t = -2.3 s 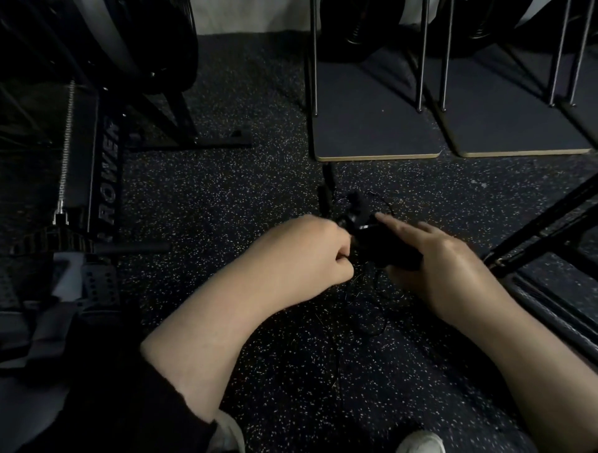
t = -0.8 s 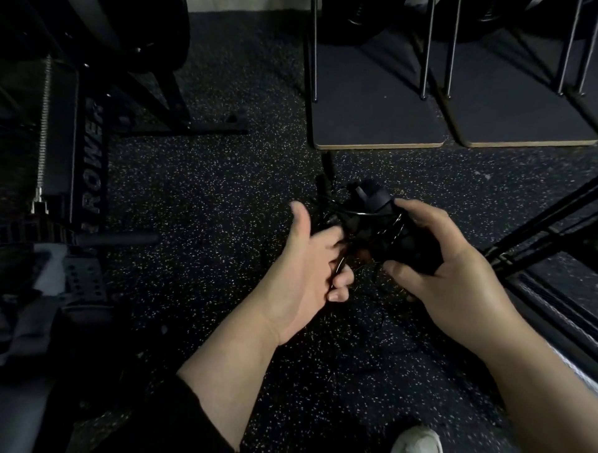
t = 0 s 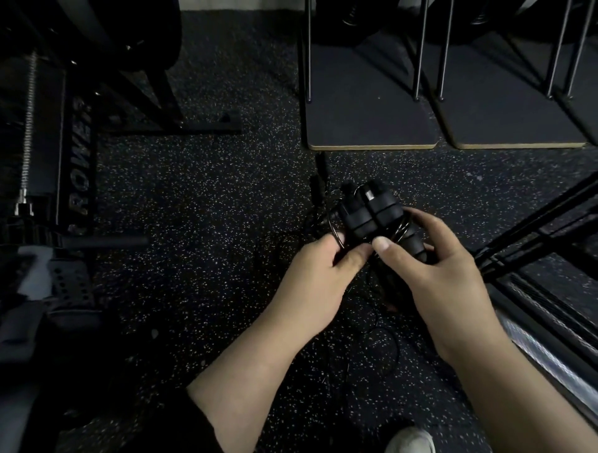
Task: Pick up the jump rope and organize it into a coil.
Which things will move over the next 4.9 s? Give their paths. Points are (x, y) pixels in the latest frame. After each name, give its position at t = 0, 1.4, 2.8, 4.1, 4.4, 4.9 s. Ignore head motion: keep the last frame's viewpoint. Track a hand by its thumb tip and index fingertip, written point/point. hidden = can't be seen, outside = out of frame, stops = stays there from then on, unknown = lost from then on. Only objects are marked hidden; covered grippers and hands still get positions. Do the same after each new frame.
black jump rope with foam handles: (385, 232) (389, 246) (368, 321) (368, 292) (416, 192) (382, 247)
left hand: (367, 242)/(365, 258) (382, 211)/(396, 237) (396, 250)/(359, 249) (365, 231)/(362, 243) (366, 223)/(377, 253) (357, 266)/(359, 258)
right hand: (384, 242)/(396, 205) (416, 270)/(385, 216) (400, 345)/(371, 288) (419, 319)/(410, 266) (450, 213)/(453, 197) (388, 273)/(382, 220)

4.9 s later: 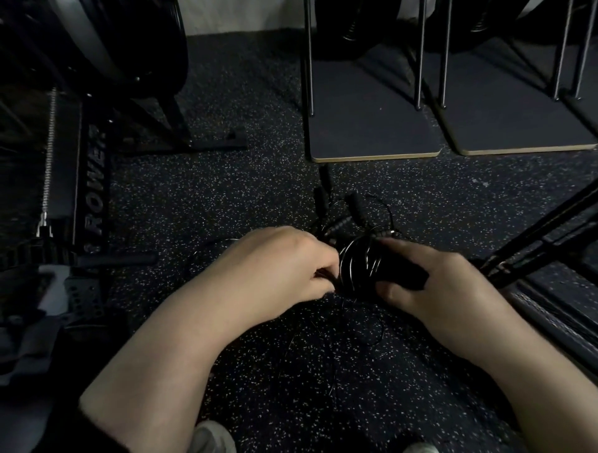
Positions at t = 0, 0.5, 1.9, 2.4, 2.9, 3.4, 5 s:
black jump rope with foam handles: (366, 264) (357, 305) (400, 257) (392, 260) (398, 260) (399, 259) (380, 272)
left hand: (341, 283)/(345, 275) (350, 265)/(351, 264) (384, 234)/(373, 210) (313, 208)/(340, 206) (288, 181)/(323, 147) (359, 211)/(361, 176) (335, 232)/(341, 213)
right hand: (374, 289)/(368, 238) (409, 324)/(357, 259) (416, 221)/(378, 229) (396, 240)/(366, 234) (417, 217)/(350, 231) (416, 215)/(346, 234) (380, 255)/(342, 232)

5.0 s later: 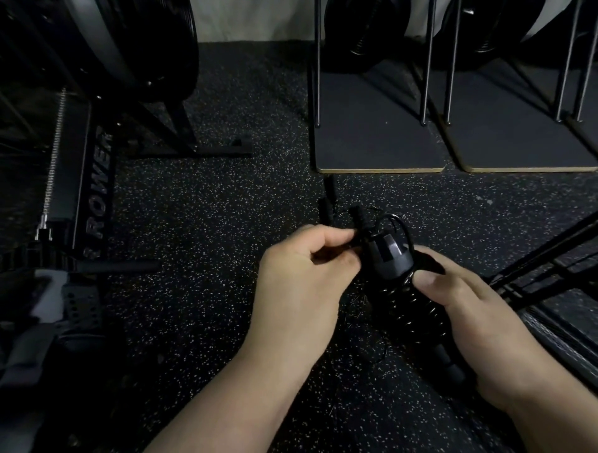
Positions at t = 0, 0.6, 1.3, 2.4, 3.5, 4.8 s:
black jump rope with foam handles: (411, 301) (415, 314) (403, 329) (422, 290) (407, 297) (374, 319)
left hand: (361, 254)/(369, 235) (362, 253)/(381, 247) (340, 277)/(349, 281) (371, 253)/(366, 206) (349, 240)/(347, 216) (329, 259)/(343, 261)
right hand: (416, 284)/(368, 255) (438, 306)/(392, 266) (409, 310)/(390, 263) (469, 258)/(374, 274) (441, 287)/(381, 289) (366, 355)/(343, 294)

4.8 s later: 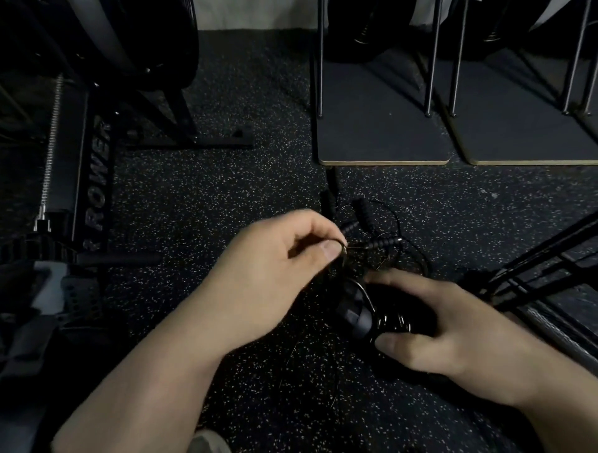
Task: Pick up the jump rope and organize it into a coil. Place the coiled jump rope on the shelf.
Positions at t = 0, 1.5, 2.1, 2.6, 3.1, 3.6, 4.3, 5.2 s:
black jump rope with foam handles: (385, 313) outside hidden hidden hidden hidden hidden hidden
black jump rope with foam handles: hidden hidden hidden hidden hidden (344, 260) (344, 260) (310, 275)
left hand: (338, 251)/(352, 253) outside unknown
right hand: (377, 350)/(353, 288) outside unknown

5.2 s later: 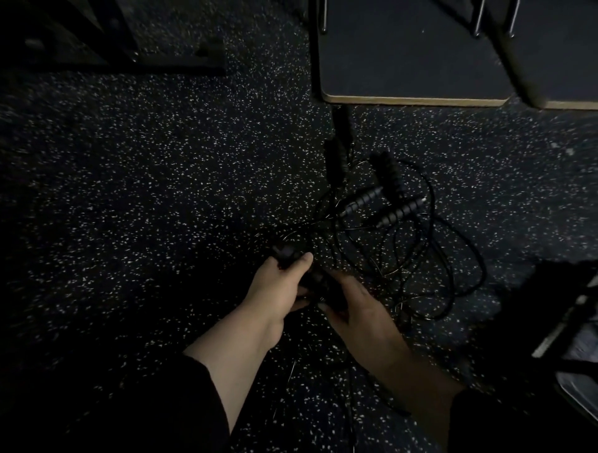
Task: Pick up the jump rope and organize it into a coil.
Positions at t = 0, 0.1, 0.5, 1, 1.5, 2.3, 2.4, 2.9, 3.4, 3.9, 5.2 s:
black jump rope with foam handles: (313, 276) (307, 256) (281, 226) (462, 296) hidden hidden hidden hidden hidden hidden hidden
left hand: (310, 251)/(308, 256) (302, 236)/(298, 237) (275, 202)/(255, 194) (470, 369)/(429, 307) unknown
right hand: (322, 307)/(324, 273) (335, 302)/(336, 281) (443, 218)/(431, 239) unknown

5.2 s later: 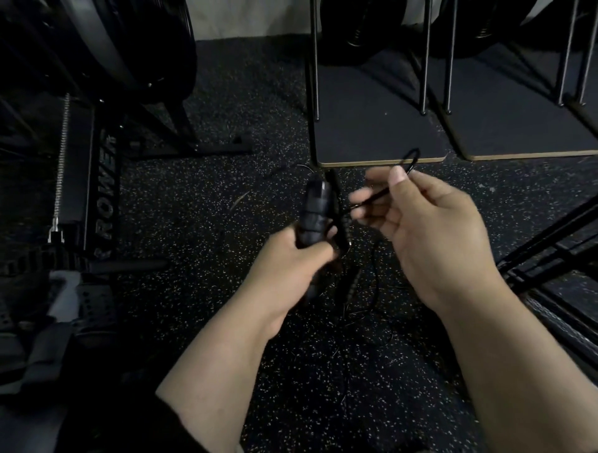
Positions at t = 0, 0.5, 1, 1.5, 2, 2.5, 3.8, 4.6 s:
black jump rope with foam handles: (316, 224) (289, 209) (307, 227) (284, 205) (256, 170) (294, 228) (295, 220) (256, 204)
left hand: (338, 248)/(343, 232) (316, 213)/(315, 206) (325, 250)/(338, 224) (308, 208)/(307, 201) (287, 168)/(286, 160) (321, 240)/(328, 226) (314, 242)/(319, 229) (279, 197)/(282, 189)
right hand: (395, 175)/(367, 181) (324, 289)/(322, 284) (409, 153)/(373, 179) (325, 302)/(311, 279) (318, 247)/(321, 270) (367, 41)/(344, 91) (324, 46)/(302, 85) (337, 257)/(326, 278)

